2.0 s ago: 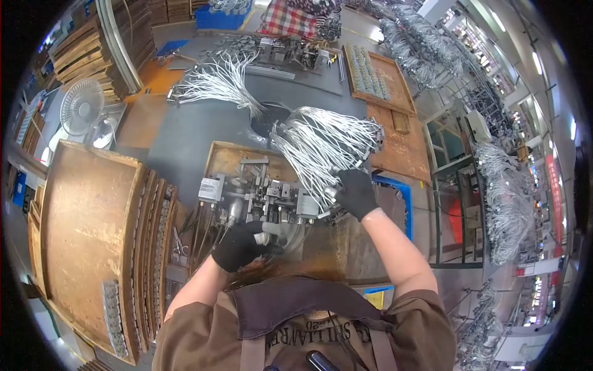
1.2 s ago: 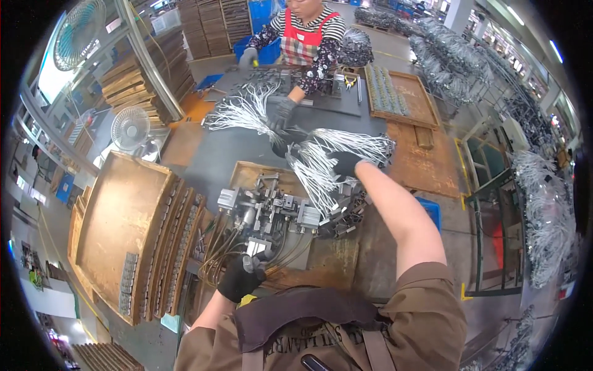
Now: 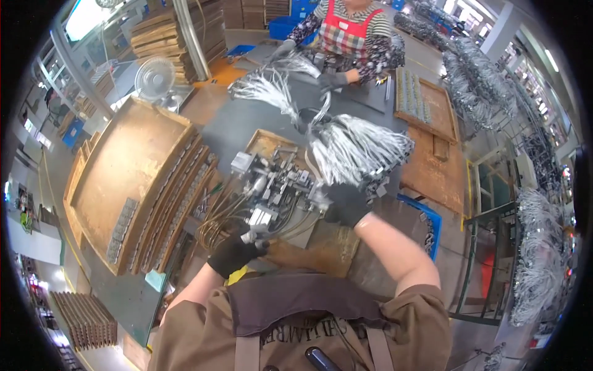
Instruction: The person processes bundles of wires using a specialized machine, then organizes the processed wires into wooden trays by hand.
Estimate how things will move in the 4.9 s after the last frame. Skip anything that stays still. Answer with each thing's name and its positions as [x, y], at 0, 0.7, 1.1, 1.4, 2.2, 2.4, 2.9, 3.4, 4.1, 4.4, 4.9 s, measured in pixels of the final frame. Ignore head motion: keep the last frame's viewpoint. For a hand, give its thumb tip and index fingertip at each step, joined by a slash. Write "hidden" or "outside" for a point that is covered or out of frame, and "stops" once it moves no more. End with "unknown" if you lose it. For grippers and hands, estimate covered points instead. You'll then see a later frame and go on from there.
small grey metal housing: [131, 204] [131, 204] [131, 204] [131, 204] [131, 204] [139, 205] [117, 155] [279, 171] [272, 189] [273, 188] [273, 184]
left hand: [263, 247]/[266, 229] [231, 212]/[248, 210] [217, 196]/[240, 199] [221, 200]/[234, 191] [120, 198]/[117, 185] [133, 209]/[135, 206] [125, 162]/[122, 150] [279, 180]/[281, 164] [270, 197]/[274, 175] [270, 197]/[276, 178] [271, 193]/[275, 173]
right hand: [322, 207]/[323, 191] [350, 169]/[352, 164] [357, 168]/[362, 163] [352, 153]/[347, 151] [320, 136]/[322, 136] [278, 182]/[284, 177] [295, 204]/[298, 194] [329, 219]/[329, 209] [286, 185]/[272, 164] [280, 191]/[273, 165] [281, 188]/[270, 162]

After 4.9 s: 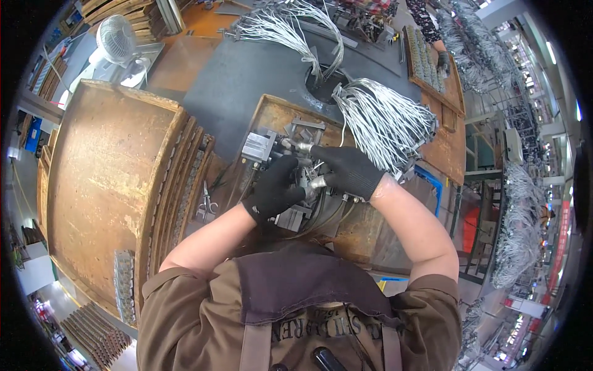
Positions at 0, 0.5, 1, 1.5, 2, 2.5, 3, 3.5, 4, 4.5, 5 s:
white wire with connector: [343, 132] [324, 142] [328, 143] stops
left hand: [304, 189]/[307, 163] [296, 171]/[300, 167] [306, 184]/[300, 159] [307, 172]/[297, 157] [297, 212]/[293, 192] [228, 236]/[225, 216] [247, 227]/[247, 212] [254, 240]/[251, 226] [222, 248]/[216, 230] [117, 263]/[98, 240] [121, 258]/[116, 242]
right hand: [319, 185]/[303, 151] [320, 174]/[323, 146] [318, 183]/[312, 170] [315, 176]/[316, 167] [376, 177]/[380, 161] [370, 151]/[365, 146] [410, 154]/[410, 140] [365, 192]/[359, 165] [367, 192]/[359, 170] [403, 128]/[400, 114] [329, 158]/[327, 154]

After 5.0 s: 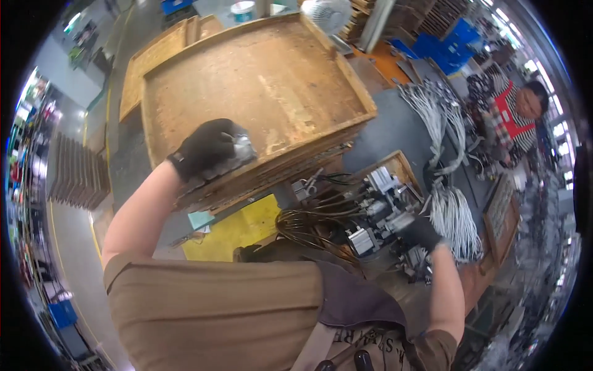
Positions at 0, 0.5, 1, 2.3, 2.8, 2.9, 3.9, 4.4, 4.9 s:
small grey metal housing: [242, 148] [398, 221] hidden [397, 214] [393, 224] stops
white wire with connector: [420, 215] [420, 216] hidden [404, 169] stops
white wire with connector: hidden hidden [437, 202] [435, 205] [424, 209] [422, 207] [406, 171] stops
left hand: [241, 148]/[243, 135] [394, 226]/[396, 213] [402, 169]/[402, 164] [395, 215]/[398, 212] [394, 235]/[398, 220] [390, 231]/[395, 215] [378, 230]/[383, 213] [294, 169]/[297, 140] [219, 159]/[219, 147]
right hand: [414, 223]/[412, 220] [409, 257]/[415, 248] [414, 232]/[412, 222] [409, 221]/[414, 199] [397, 238]/[400, 224] [395, 235]/[395, 222] [414, 261]/[424, 251] [447, 243]/[453, 234] [410, 230]/[412, 229]

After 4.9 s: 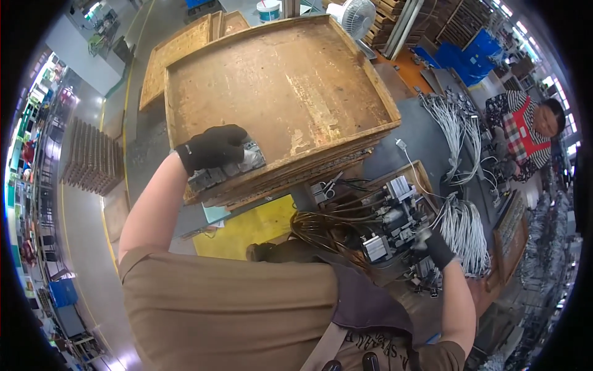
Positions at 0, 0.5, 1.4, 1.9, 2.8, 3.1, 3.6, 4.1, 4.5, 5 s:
small grey metal housing: [250, 155] [396, 184] [410, 226] [410, 230] [408, 230] [406, 228] [404, 228] [410, 232] stops
white wire with connector: hidden hidden [448, 216] [447, 216] [437, 220] stops
left hand: [241, 156]/[242, 144] [387, 196]/[395, 176] [400, 232]/[415, 217] [396, 236]/[412, 222] [407, 239]/[413, 228] [400, 236]/[409, 221] [400, 230]/[405, 218] [392, 243]/[395, 228] [371, 243]/[373, 235] [367, 231]/[368, 222]
right hand: [423, 240]/[425, 240] [416, 265]/[420, 256] [419, 236]/[422, 213] [419, 240]/[424, 213] [412, 247]/[414, 234] [407, 241]/[407, 227] [409, 237]/[414, 230] [448, 257]/[454, 249] [457, 253]/[457, 251] [443, 261]/[449, 249]

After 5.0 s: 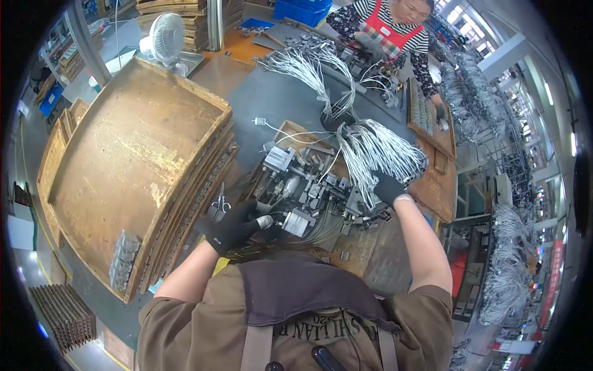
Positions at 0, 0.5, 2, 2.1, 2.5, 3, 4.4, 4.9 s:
small grey metal housing: [128, 242] hidden [332, 189] [330, 183] [298, 169] [313, 189] stops
white wire with connector: [333, 162] [333, 162] [333, 162] [331, 158] [297, 124] stops
white wire with connector: hidden hidden hidden hidden [339, 152] [342, 157] [336, 163] [336, 164]
left hand: [269, 220]/[268, 211] [190, 218]/[185, 196] [331, 190]/[329, 184] [331, 184]/[331, 180] [293, 167]/[294, 152] [309, 198]/[313, 177] [318, 197]/[315, 190] [314, 192]/[312, 178]
right hand: [372, 186]/[371, 173] [383, 155]/[381, 148] [360, 219]/[355, 213] [359, 218]/[353, 213] [324, 180]/[311, 162] [326, 193]/[316, 165] [321, 203]/[322, 188] [321, 196]/[316, 186]

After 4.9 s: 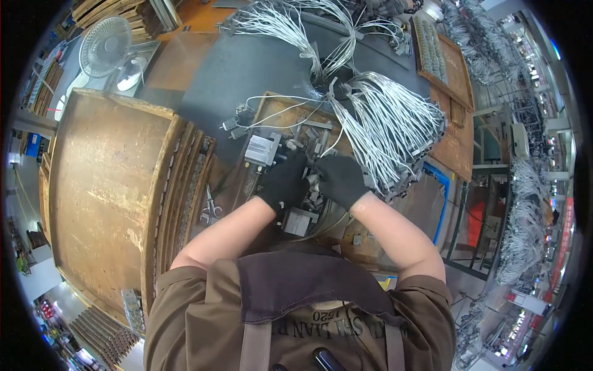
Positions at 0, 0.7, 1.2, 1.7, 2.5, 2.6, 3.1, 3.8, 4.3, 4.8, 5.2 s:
small grey metal housing: [132, 298] [132, 298] [132, 298] [135, 289] [284, 180] [309, 168] [298, 126] [306, 174] [310, 175] [307, 174] [311, 168]
white wire with connector: [336, 138] [332, 141] [332, 141] [332, 141] [332, 141] [332, 141] [312, 107] [288, 106] stops
white wire with connector: hidden hidden hidden hidden [350, 158] [350, 163] [354, 154] [343, 135] [340, 133] [342, 133] [341, 127]
left hand: [313, 179]/[308, 162] [303, 203]/[297, 178] [116, 291]/[95, 264] [135, 295]/[125, 279] [282, 182]/[280, 167] [307, 174]/[306, 160] [298, 142]/[299, 126] [303, 187]/[302, 161] [305, 190]/[305, 166] [305, 186]/[303, 160] [302, 171]/[307, 159]
right hand: [322, 182]/[315, 170] [393, 161]/[394, 145] [403, 121]/[396, 115] [382, 116]/[387, 116] [330, 212]/[332, 196] [336, 214]/[337, 196] [350, 203]/[345, 195] [324, 183]/[312, 153] [326, 178]/[304, 151] [323, 178]/[303, 148] [327, 163]/[316, 140]

